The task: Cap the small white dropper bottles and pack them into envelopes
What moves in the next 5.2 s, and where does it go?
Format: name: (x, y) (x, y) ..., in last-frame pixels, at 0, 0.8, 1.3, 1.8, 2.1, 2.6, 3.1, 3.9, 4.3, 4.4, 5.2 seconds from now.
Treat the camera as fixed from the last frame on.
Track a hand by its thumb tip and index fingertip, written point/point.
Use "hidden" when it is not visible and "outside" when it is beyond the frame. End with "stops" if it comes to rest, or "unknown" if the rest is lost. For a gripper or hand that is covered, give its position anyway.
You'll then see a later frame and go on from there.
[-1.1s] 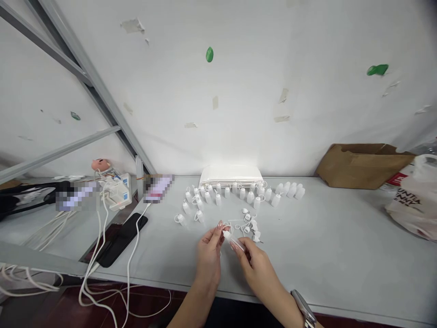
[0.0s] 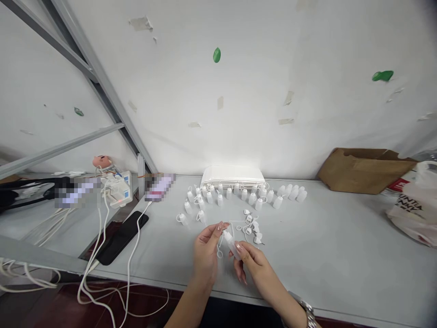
small white dropper bottle: (231, 242) (210, 212) stops
small white dropper bottle: (302, 195) (302, 195) (302, 195) (302, 195) (302, 195) (302, 196) (302, 196) (260, 231) (243, 243) (242, 243) (232, 248)
left hand: (221, 225)/(224, 226) (204, 243)/(205, 241) (204, 244)/(209, 244) (231, 254)/(228, 256) (228, 250)/(226, 255) (208, 257)/(205, 250) (210, 262)/(208, 254) (219, 242)/(218, 244) (220, 248)/(221, 252) (220, 245)/(220, 248) (229, 241)/(225, 236)
right hand: (236, 242)/(231, 259) (211, 214)/(213, 218) (235, 221)/(234, 216) (264, 233)/(262, 230) (297, 203)/(301, 198) (299, 197)/(305, 196) (299, 197)/(304, 197) (261, 235)/(263, 236) (243, 249)/(242, 248) (243, 251)/(242, 250) (234, 256)/(233, 252)

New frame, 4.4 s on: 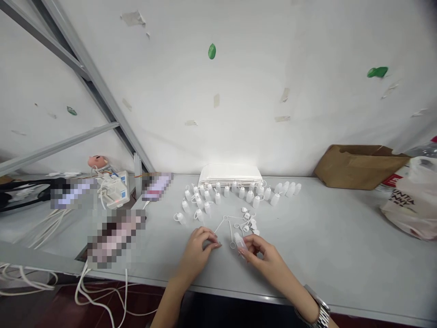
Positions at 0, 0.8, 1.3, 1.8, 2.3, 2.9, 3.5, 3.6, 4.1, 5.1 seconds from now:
small white dropper bottle: (240, 241) (230, 245) (232, 243) (230, 240) (232, 241) (228, 239) (229, 240) (228, 239) (230, 243) (225, 237)
white plastic tether with ring: (218, 241) (219, 234) (225, 235) (223, 232) (224, 234) (223, 232) (223, 230) (222, 230) (223, 234) (217, 233)
left hand: (217, 242)/(218, 246) (226, 239)/(222, 234) (229, 235)/(231, 233) (224, 231)/(227, 231) (227, 233)/(230, 235) (222, 232)/(224, 231) (222, 228)/(224, 228) (220, 228)/(223, 228) (226, 233)/(229, 230) (216, 230)/(223, 226)
right hand: (240, 248)/(239, 247) (231, 253)/(231, 250) (235, 248)/(232, 248) (235, 244)/(228, 238) (230, 242)/(232, 244) (235, 248)/(227, 239) (223, 241)/(223, 242) (224, 243)/(224, 239) (231, 248)/(228, 240) (227, 241)/(224, 237)

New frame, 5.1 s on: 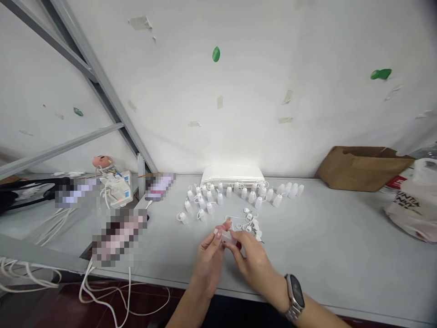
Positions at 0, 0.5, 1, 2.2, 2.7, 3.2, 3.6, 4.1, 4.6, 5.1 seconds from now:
small white dropper bottle: (227, 237) (211, 232) (209, 230) (208, 227) (209, 228) (208, 229) (219, 231) (227, 238) (224, 238) (229, 240)
white plastic tether with ring: (220, 232) (203, 229) (202, 227) (201, 225) (202, 224) (202, 225) (210, 227) (218, 232) (217, 232) (221, 234)
left hand: (219, 230)/(226, 226) (203, 226)/(209, 218) (202, 226)/(207, 217) (202, 224)/(208, 216) (203, 222)/(209, 216) (201, 222)/(208, 217) (204, 223)/(217, 223) (217, 230)/(225, 227) (217, 229)/(231, 229) (219, 226)/(228, 228)
right hand: (230, 241)/(226, 237) (220, 234)/(213, 225) (218, 234)/(212, 230) (220, 234)/(215, 238) (219, 233)/(215, 236) (214, 234)/(212, 233) (222, 238)/(223, 240) (230, 246)/(228, 240) (229, 238)/(227, 252) (229, 242)/(224, 246)

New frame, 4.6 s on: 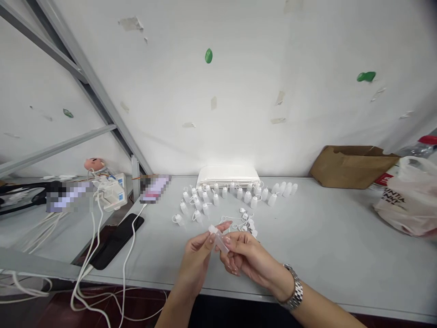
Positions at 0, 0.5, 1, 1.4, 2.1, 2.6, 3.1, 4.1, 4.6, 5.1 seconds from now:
small white dropper bottle: (219, 239) (224, 241) (269, 215) (275, 221) (269, 222) (258, 225) (239, 235) (237, 241) stops
white plastic tether with ring: (212, 233) (217, 235) (266, 219) (271, 224) (264, 225) (253, 227) (233, 240) (232, 243) stops
white needle-tip bottle cap: hidden hidden (253, 238) (254, 234) (236, 235) (233, 227) (228, 224) (229, 232) (228, 232) (225, 231)
left hand: (213, 230)/(226, 230) (215, 227)/(224, 229) (243, 242)/(248, 231) (249, 239)/(258, 241) (230, 236)/(241, 232) (231, 228)/(238, 222) (228, 222)/(229, 217) (230, 232)/(231, 230) (230, 232)/(229, 231) (226, 230)/(226, 229)
right hand: (224, 239)/(222, 253) (224, 243)/(220, 247) (271, 221)/(264, 223) (276, 224)/(270, 228) (269, 226)/(265, 231) (261, 231)/(256, 233) (240, 239)/(236, 243) (242, 238)/(241, 250) (241, 239)/(238, 247) (237, 241)/(237, 246)

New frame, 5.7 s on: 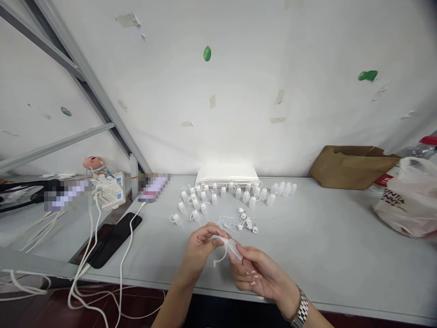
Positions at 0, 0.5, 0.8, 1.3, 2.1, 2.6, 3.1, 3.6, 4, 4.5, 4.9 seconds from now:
small white dropper bottle: (233, 249) (246, 224) (242, 240) (242, 243) (240, 244) (240, 243) (239, 244) (237, 238) (237, 238) (237, 242) (230, 243)
white plastic tether with ring: (222, 255) (233, 228) (229, 243) (229, 244) (229, 245) (229, 244) (228, 244) (229, 244) (227, 243) (226, 243) (221, 238)
white needle-tip bottle cap: (225, 241) (240, 227) (230, 235) (230, 237) (228, 239) (229, 238) (228, 238) (227, 232) (227, 233) (227, 237) (224, 237)
left hand: (226, 238)/(224, 236) (220, 229)/(224, 227) (222, 235)/(224, 230) (217, 231)/(221, 230) (219, 229)/(224, 230) (220, 231)/(222, 228) (218, 229)/(218, 219) (218, 223)/(222, 218) (216, 225)/(222, 236) (223, 228)/(224, 242) (220, 226)/(221, 241)
right hand: (235, 243)/(232, 262) (249, 228)/(246, 238) (243, 245)/(242, 244) (243, 250)/(242, 247) (243, 251)/(241, 247) (243, 250)/(241, 246) (242, 253)/(240, 247) (240, 243)/(238, 246) (241, 243)/(239, 247) (240, 246)/(239, 250) (233, 250)/(231, 251)

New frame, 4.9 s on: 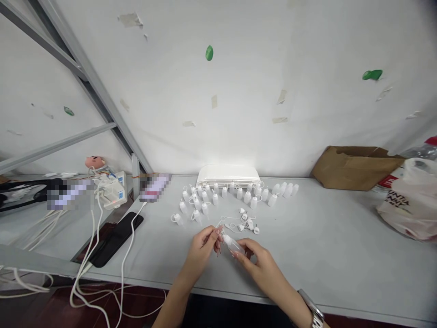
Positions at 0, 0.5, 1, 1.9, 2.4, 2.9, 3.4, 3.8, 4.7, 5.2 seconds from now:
small white dropper bottle: (231, 243) (223, 240) (184, 231) (188, 229) stops
small white dropper bottle: (295, 190) (295, 190) (295, 190) (295, 190) (296, 190) (268, 233) (235, 237) (235, 238) (232, 239) (229, 238)
white plastic tether with ring: (223, 239) (215, 238) (183, 227) (187, 222) stops
white needle-tip bottle cap: (225, 238) (217, 236) (185, 227) stops
white plastic tether with ring: hidden (225, 236) (225, 236) (225, 236) (228, 239) (232, 228) (227, 228) (227, 229) stops
left hand: (221, 226)/(222, 241) (226, 243)/(222, 243) (189, 230)/(187, 225) (224, 251)/(226, 247) (230, 250)/(235, 247) (228, 227)/(230, 230) (224, 225)/(225, 228) (228, 226)/(233, 227) (224, 229)/(229, 226) (224, 227)/(229, 227)
right hand: (234, 250)/(232, 251) (224, 246)/(222, 244) (238, 230)/(236, 225) (296, 194)/(298, 185) (295, 188)/(296, 186) (263, 240)/(261, 239) (234, 242)/(231, 240) (236, 246)/(230, 236) (234, 246)/(227, 235) (235, 245)/(227, 234)

